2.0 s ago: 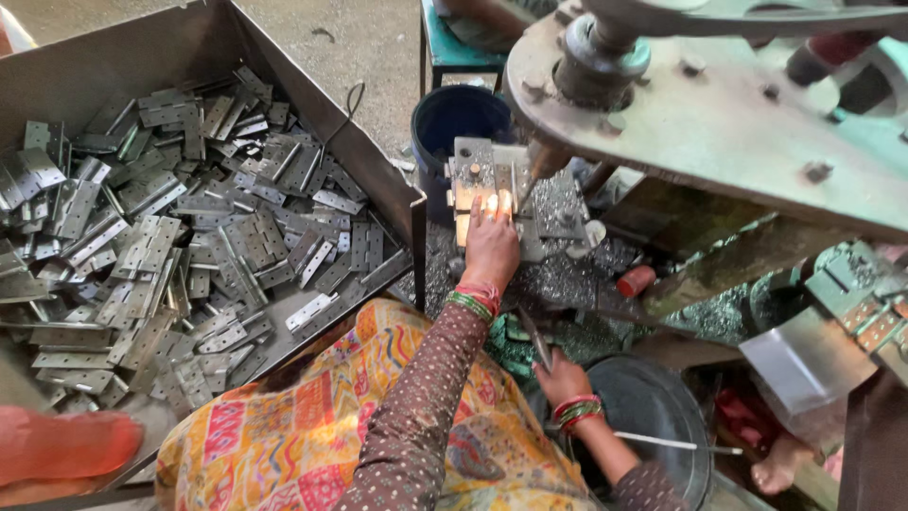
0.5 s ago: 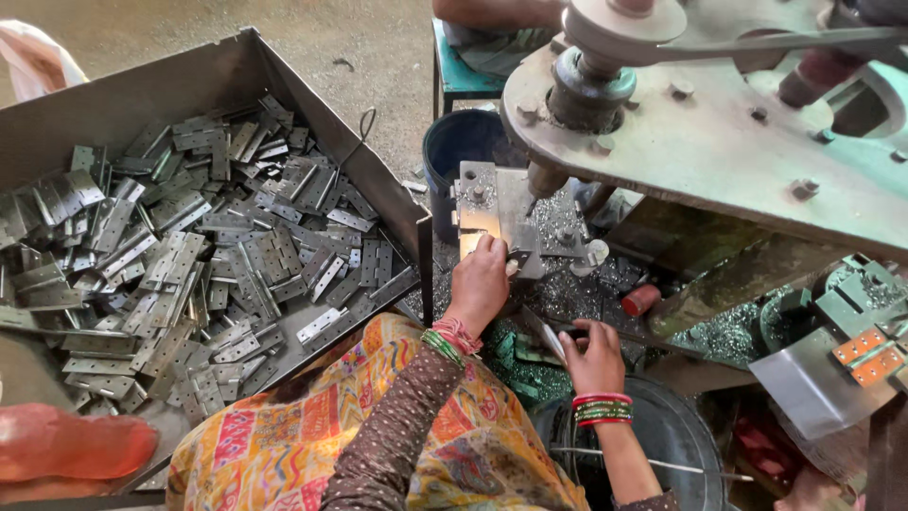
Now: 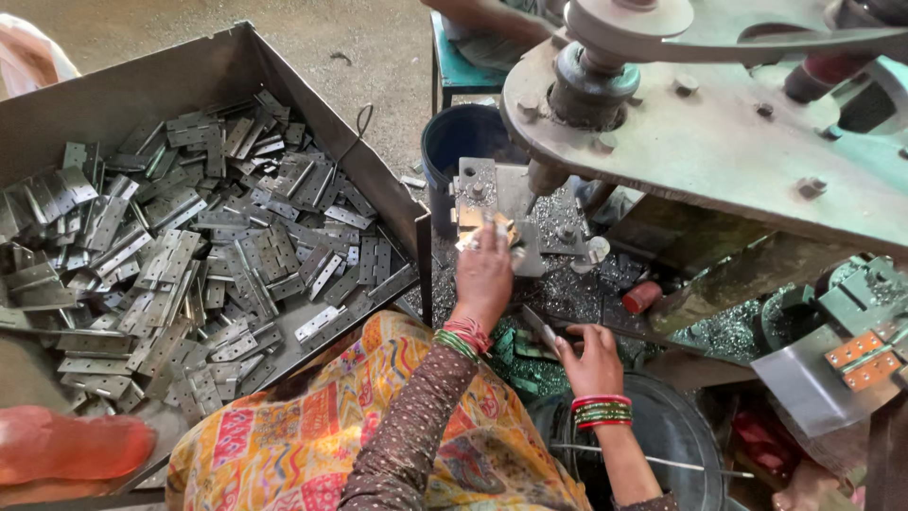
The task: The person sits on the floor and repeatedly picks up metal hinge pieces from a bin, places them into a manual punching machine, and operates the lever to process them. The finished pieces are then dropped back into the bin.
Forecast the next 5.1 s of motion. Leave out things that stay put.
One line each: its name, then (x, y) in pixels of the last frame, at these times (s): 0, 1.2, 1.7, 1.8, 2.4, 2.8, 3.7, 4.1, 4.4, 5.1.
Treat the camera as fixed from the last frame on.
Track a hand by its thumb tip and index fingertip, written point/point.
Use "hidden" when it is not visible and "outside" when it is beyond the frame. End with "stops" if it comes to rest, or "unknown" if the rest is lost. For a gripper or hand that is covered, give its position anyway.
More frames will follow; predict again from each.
steel hinge: (499, 236) (509, 227) (505, 222) (511, 210) (511, 202) (508, 203) (508, 179) stops
steel hinge: hidden hidden hidden hidden hidden hidden (247, 259) (258, 259) (416, 225) (514, 237)
left hand: (495, 250)/(500, 226) (520, 261)/(515, 256) (520, 260)/(518, 252) (517, 246)/(516, 234) (515, 246)/(513, 244) (518, 245)/(512, 243) (302, 283)/(258, 275) (273, 290)/(255, 271) (414, 248)/(403, 224) (515, 268)/(511, 245)
right hand: (559, 338)/(572, 329) (543, 367)/(566, 365) (543, 367)/(565, 366) (542, 360)/(568, 357) (545, 368)/(569, 367) (539, 375)/(563, 375) (543, 355)/(562, 351) (541, 358)/(565, 360) stops

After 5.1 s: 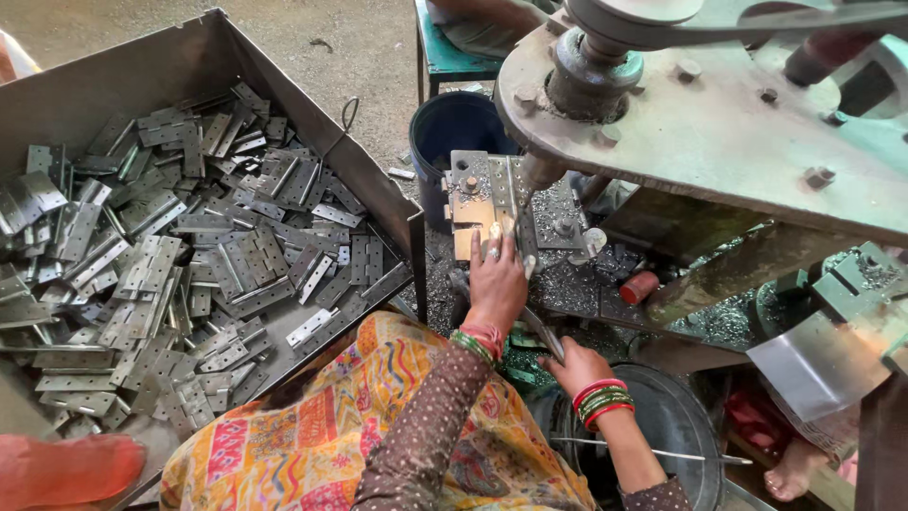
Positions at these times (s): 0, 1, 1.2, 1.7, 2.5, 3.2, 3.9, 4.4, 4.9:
metal machine lever: (541, 329) (536, 338) (543, 326) (544, 325) (535, 349) (546, 327) (545, 328) (543, 338) (535, 347)
steel hinge: (516, 237) (518, 212) (515, 203) (514, 196) (510, 185) (523, 247) (519, 241) (520, 223) (516, 227)
left hand: (518, 268)/(513, 245) (515, 251)/(511, 239) (515, 242)/(510, 234) (510, 242)/(505, 242) (514, 227)/(510, 221) (537, 287)/(537, 274) (516, 272)/(512, 244) (517, 258)/(512, 240) (517, 257)/(513, 244)
right hand: (541, 359)/(566, 356) (535, 373)/(554, 372) (545, 360)/(568, 359) (544, 361)/(568, 359) (537, 372)/(553, 372) (548, 351)/(568, 346) (546, 352)/(567, 349) (543, 373)/(559, 369) (537, 375)/(552, 371)

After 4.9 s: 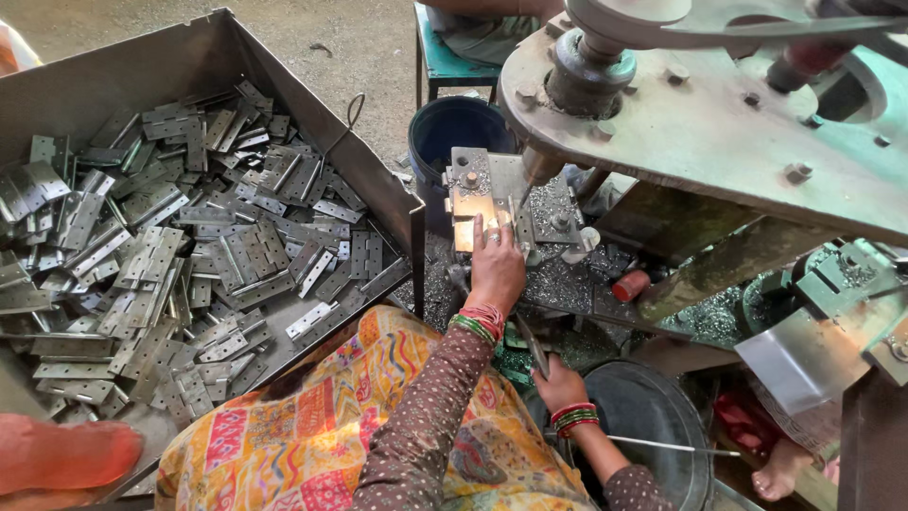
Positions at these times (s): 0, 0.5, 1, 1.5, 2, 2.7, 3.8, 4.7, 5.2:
metal machine lever: (531, 341) (534, 334) (538, 320) (540, 320) (549, 334) (546, 310) (548, 321) (543, 326) (543, 318)
steel hinge: (514, 221) (512, 208) (509, 194) (507, 189) (511, 173) stops
steel hinge: hidden hidden hidden hidden hidden (251, 326) (526, 244) (518, 211) (514, 197)
left hand: (514, 251)/(511, 238) (515, 240)/(511, 228) (512, 236)/(508, 231) (511, 230)/(508, 224) (487, 271)/(483, 262) (234, 306)/(241, 297) (535, 280)/(519, 253) (523, 238)/(517, 239) (515, 230)/(510, 235)
right hand: (532, 368)/(547, 364) (536, 362)/(557, 360) (541, 354)/(562, 353) (542, 356)/(565, 353) (544, 362)/(564, 359) (558, 345)/(577, 349) (543, 348)/(570, 343) (542, 357)/(564, 355) (545, 352)/(567, 350)

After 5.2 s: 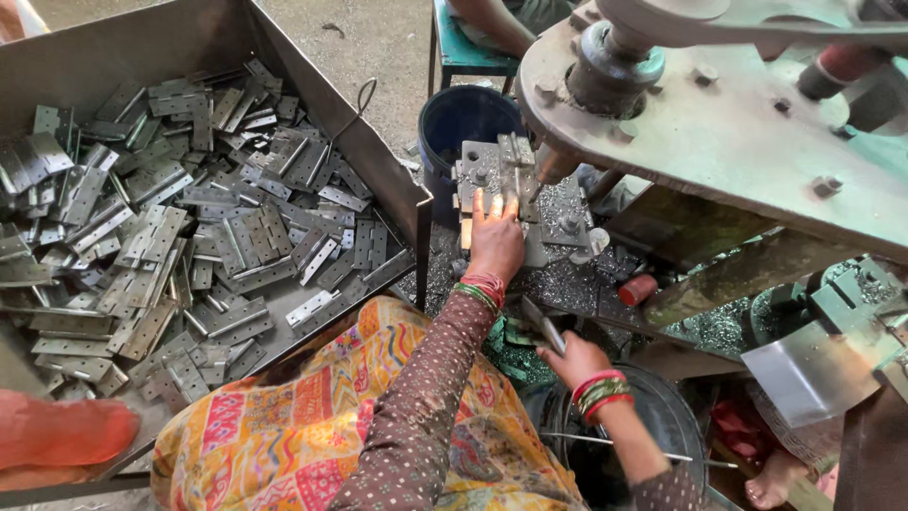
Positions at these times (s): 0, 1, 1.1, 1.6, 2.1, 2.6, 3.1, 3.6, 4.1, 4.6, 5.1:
metal machine lever: (542, 322) (541, 324) (542, 322) (544, 323) (544, 331) (533, 346) (533, 345) (534, 347) (538, 349) (538, 314) (539, 311)
steel hinge: (518, 199) (516, 195) (517, 229) (536, 226) (521, 243) (521, 223) (519, 210) (518, 199) (523, 189) (520, 180) (520, 180)
left hand: (517, 233)/(512, 237) (521, 237)/(512, 238) (527, 271)/(518, 261) (546, 253)/(548, 238) (536, 276)/(515, 248) (522, 251)/(515, 235) (523, 242)/(516, 242) (520, 236)/(511, 238) (525, 232)/(518, 235) (363, 299)/(352, 284) (193, 336)/(198, 331)
right hand: (542, 356)/(565, 355) (542, 354)/(564, 354) (541, 350)/(567, 352) (541, 353)/(565, 355) (538, 355)/(565, 355) (533, 373)/(549, 374) (531, 369)/(552, 369) (531, 372)/(550, 372) (535, 372)/(550, 374) (547, 348)/(570, 355) (552, 346)/(578, 353)

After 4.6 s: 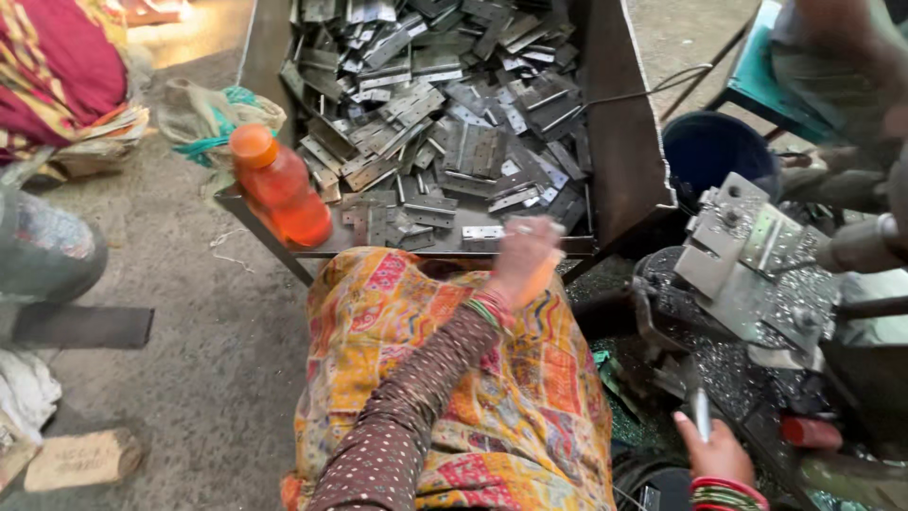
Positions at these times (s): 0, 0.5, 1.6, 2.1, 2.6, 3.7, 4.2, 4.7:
metal machine lever: (690, 380) (695, 379) (697, 403) (679, 407) (665, 409) (664, 412) (662, 409) (694, 398)
steel hinge: hidden (381, 183) (749, 312) (760, 290) (754, 287) (762, 266) (767, 254) (742, 300)
left hand: (554, 256)/(553, 238) (400, 200)/(403, 199) (721, 344)/(730, 319) (747, 320)/(739, 305) (731, 319)/(727, 309) (733, 296)/(727, 294) (744, 287)/(735, 280) (732, 345)/(724, 324)
right hand: (678, 416)/(696, 441) (689, 418)/(709, 445) (672, 425)/(700, 444) (659, 429)/(676, 449) (651, 424)/(666, 443) (647, 429)/(666, 446) (646, 427)/(665, 443) (680, 417)/(704, 439)

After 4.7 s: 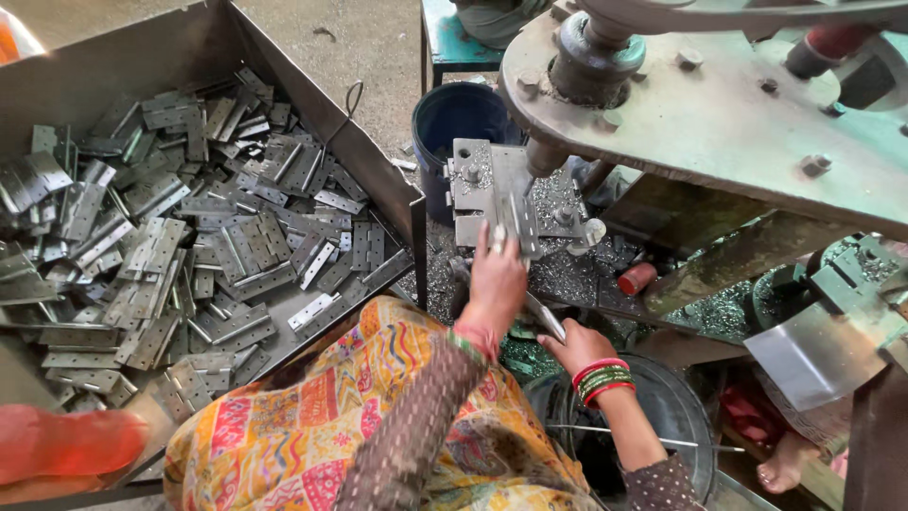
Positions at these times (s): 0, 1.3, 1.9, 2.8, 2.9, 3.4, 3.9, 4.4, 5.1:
metal machine lever: (542, 314) (545, 314) (543, 314) (538, 332) (542, 325) (548, 332) (546, 294) (543, 295) (544, 317)
steel hinge: (514, 223) (520, 210) (516, 197) (511, 180) (514, 185) (514, 172) stops
steel hinge: hidden hidden hidden hidden hidden hidden hidden (203, 368) (465, 234)
left hand: (526, 262)/(513, 250) (530, 238)/(514, 222) (516, 233)/(512, 220) (515, 226)/(507, 221) (515, 227)/(509, 225) (512, 257)/(521, 243) (203, 345)/(197, 333) (195, 364)/(196, 358) (465, 264)/(466, 253)
right hand: (542, 336)/(568, 337) (545, 341)/(571, 344) (544, 351)/(568, 353) (535, 362)/(552, 359) (542, 352)/(563, 348) (544, 361)/(559, 362) (558, 328)/(581, 334) (556, 329)/(581, 337) (544, 344)/(568, 344)

